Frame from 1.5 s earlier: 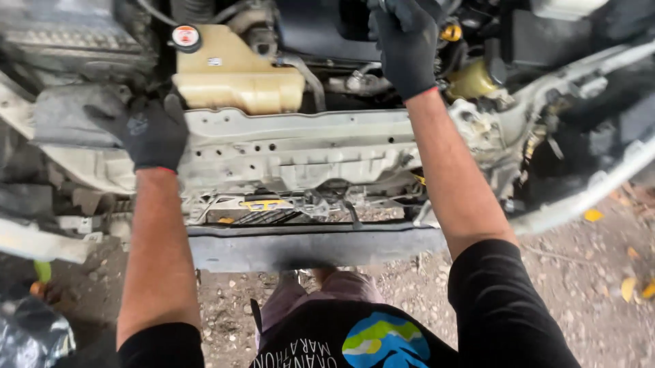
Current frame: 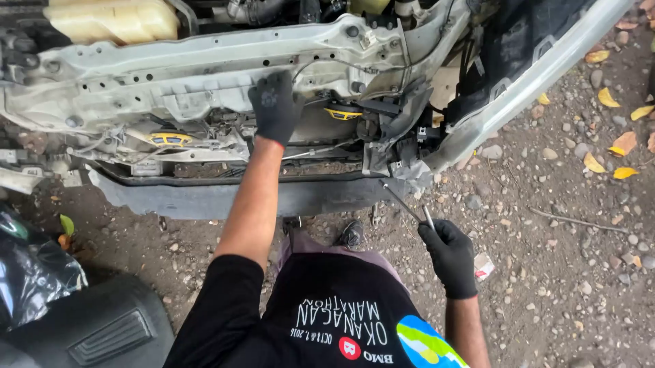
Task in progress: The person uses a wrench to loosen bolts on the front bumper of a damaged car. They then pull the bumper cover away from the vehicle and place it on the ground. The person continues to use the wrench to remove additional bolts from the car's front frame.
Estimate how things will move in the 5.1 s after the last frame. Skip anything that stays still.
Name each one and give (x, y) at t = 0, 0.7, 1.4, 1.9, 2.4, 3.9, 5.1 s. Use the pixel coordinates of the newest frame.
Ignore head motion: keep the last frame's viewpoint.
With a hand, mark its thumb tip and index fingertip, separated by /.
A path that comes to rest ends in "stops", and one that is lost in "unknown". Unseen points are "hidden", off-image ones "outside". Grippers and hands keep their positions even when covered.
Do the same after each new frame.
T-handle socket wrench: (411, 211) (366, 199) (177, 117) outside outside stops
left hand: (302, 96)/(289, 75) (313, 126)/(303, 121) (207, 110)/(218, 112) (143, 45)/(101, 17) (153, 53)/(111, 22) (154, 50)/(111, 19) (301, 99)/(286, 76)
right hand: (421, 230)/(422, 227) (388, 218)/(383, 213) (252, 132)/(251, 133) outside outside outside (334, 140)/(329, 139)

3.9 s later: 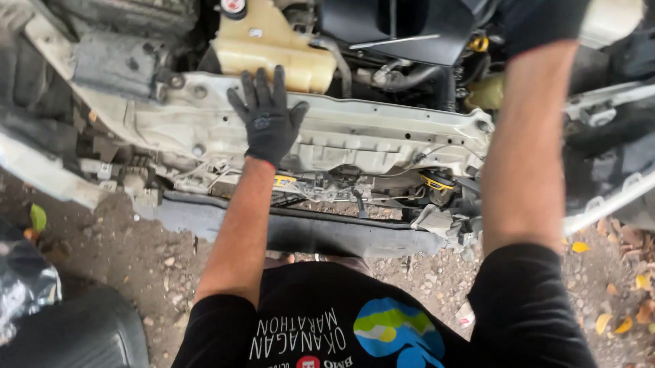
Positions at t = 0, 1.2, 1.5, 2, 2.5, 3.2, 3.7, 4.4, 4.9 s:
thin metal pry tool: hidden (449, 205) (442, 202) (440, 197) (434, 195) (427, 194) (418, 195) (434, 199) (432, 197)
thin black hood release cable: (455, 146) (455, 146) (455, 146) (451, 150) (450, 155) (448, 153) (454, 159) stops
left hand: (307, 108)/(279, 71) (419, 176)/(418, 157) (414, 170)/(414, 154) (405, 166)/(407, 155) (408, 169)/(406, 155) (405, 166)/(402, 156) (414, 173)/(408, 161) stops
right hand: outside (454, 225)/(441, 219) (449, 217)/(437, 207) (443, 212)/(431, 209) (435, 207)/(427, 203) (431, 205)/(421, 209) (423, 213)/(413, 205) (438, 208)/(432, 210) (436, 207)/(431, 211)

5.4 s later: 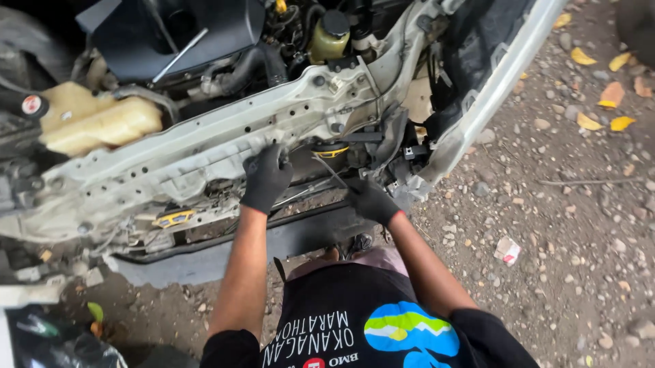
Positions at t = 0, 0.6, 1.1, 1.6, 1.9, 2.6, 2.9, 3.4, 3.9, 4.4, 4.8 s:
thin metal pry tool: (334, 174) (360, 136) (356, 131) (360, 128) (354, 129) (350, 136) (351, 132) (350, 131) (357, 126) stops
thin black hood release cable: (325, 121) (359, 105) (362, 101) stops
left hand: (288, 163)/(284, 148) (337, 105)/(337, 103) (340, 116)/(341, 105) (339, 114)/(339, 106) (335, 115)/(339, 104) (342, 112)/(339, 112) (345, 109)/(338, 110) (348, 106)/(340, 110) (345, 111)/(340, 111) (345, 110)/(339, 108) (344, 116)/(339, 107)
right hand: (347, 193)/(343, 184) (363, 156)/(361, 140) (359, 153)/(354, 137) (363, 150)/(359, 139) (361, 152)/(355, 137) (349, 156)/(350, 137) (354, 152)/(351, 141) (349, 154)/(351, 134) (363, 151)/(360, 136) (359, 150)/(357, 140) (363, 151)/(361, 133)

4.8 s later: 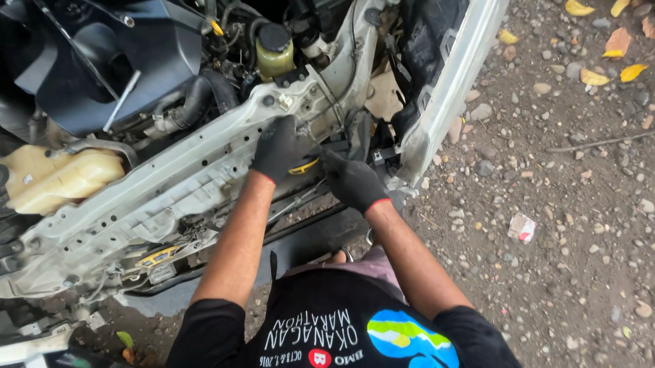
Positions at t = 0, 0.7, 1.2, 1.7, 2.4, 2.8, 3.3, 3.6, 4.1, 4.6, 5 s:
thin metal pry tool: (317, 146) (317, 144) (316, 142) (312, 143) (313, 147) (313, 151) (322, 162) (336, 213) (378, 185) (368, 65) (356, 59)
thin black hood release cable: (321, 111) (323, 114) (320, 115) (321, 114) (325, 112) (322, 111) (335, 119) (340, 130) (345, 93) (354, 55) (351, 56)
left hand: (303, 134)/(296, 126) (296, 126)/(294, 122) (293, 127)/(294, 121) (296, 131)/(299, 125) (306, 130)/(302, 117) (303, 130)/(298, 115) (319, 143)/(318, 128) (335, 173)/(329, 147) (351, 132)/(336, 105) (342, 76)/(338, 79) (341, 63)/(335, 64)
right hand: (326, 168)/(323, 149) (324, 166)/(322, 152) (327, 167)/(323, 152) (320, 165)/(316, 153) (320, 172)/(314, 149) (319, 171)/(314, 156) (321, 177)/(322, 158) (335, 227)/(334, 206) (386, 221)/(392, 203) (395, 81)/(387, 75) (387, 65)/(391, 66)

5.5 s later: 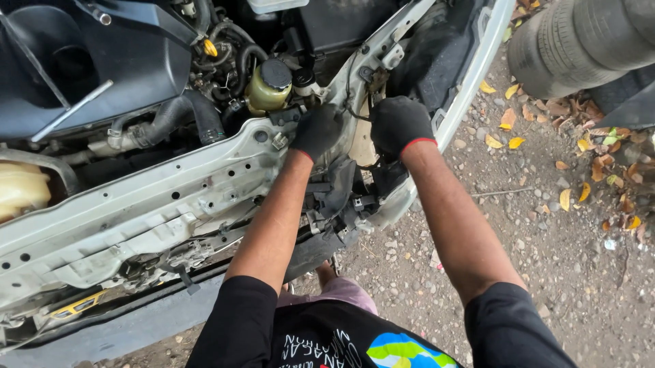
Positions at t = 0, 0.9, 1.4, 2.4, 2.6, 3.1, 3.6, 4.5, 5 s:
left hand: (342, 113)/(338, 113) (336, 114)/(335, 113) (353, 119)/(352, 119) (337, 115)/(337, 112) (334, 104)/(335, 106) (342, 103)/(337, 104) (352, 113)/(347, 113) (348, 122)/(349, 121) (340, 104)/(344, 111)
right hand: (382, 123)/(381, 124) (387, 120)/(386, 121) (384, 128)/(387, 131) (383, 135)/(381, 131) (385, 121)/(380, 120) (376, 122)/(376, 125) (373, 136)/(366, 133) (367, 134)/(365, 138) (374, 124)/(371, 125)

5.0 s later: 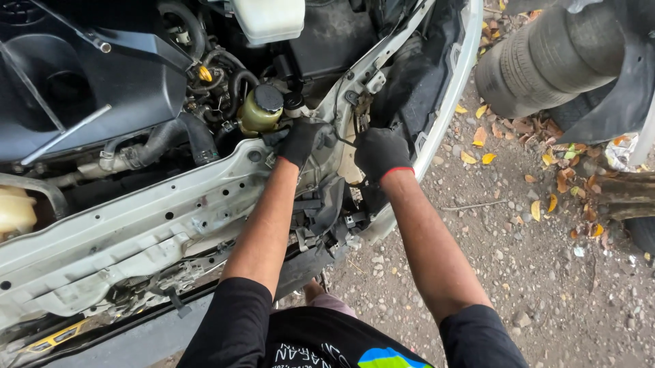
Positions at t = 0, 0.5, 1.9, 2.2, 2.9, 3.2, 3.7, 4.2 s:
thin metal pry tool: (346, 141) (339, 142) (350, 136) (349, 132) (359, 115) (359, 128) (360, 131) (356, 135)
thin black hood release cable: (335, 114) (334, 117) (336, 114) (336, 112) (332, 100) (326, 144) (325, 147) (333, 148)
left hand: (329, 127)/(333, 134) (337, 148)/(337, 143) (327, 125)/(330, 130) (329, 127)/(330, 131) (339, 113)/(330, 114) (331, 108)/(328, 107) (334, 114)/(326, 107) (342, 113)/(330, 102)
right hand: (362, 146)/(359, 147) (351, 151)/(349, 152) (372, 150)/(368, 150) (377, 131)/(374, 132) (375, 130)/(372, 129) (375, 137)/(374, 136) (378, 138)/(379, 134) (373, 151)/(370, 151)

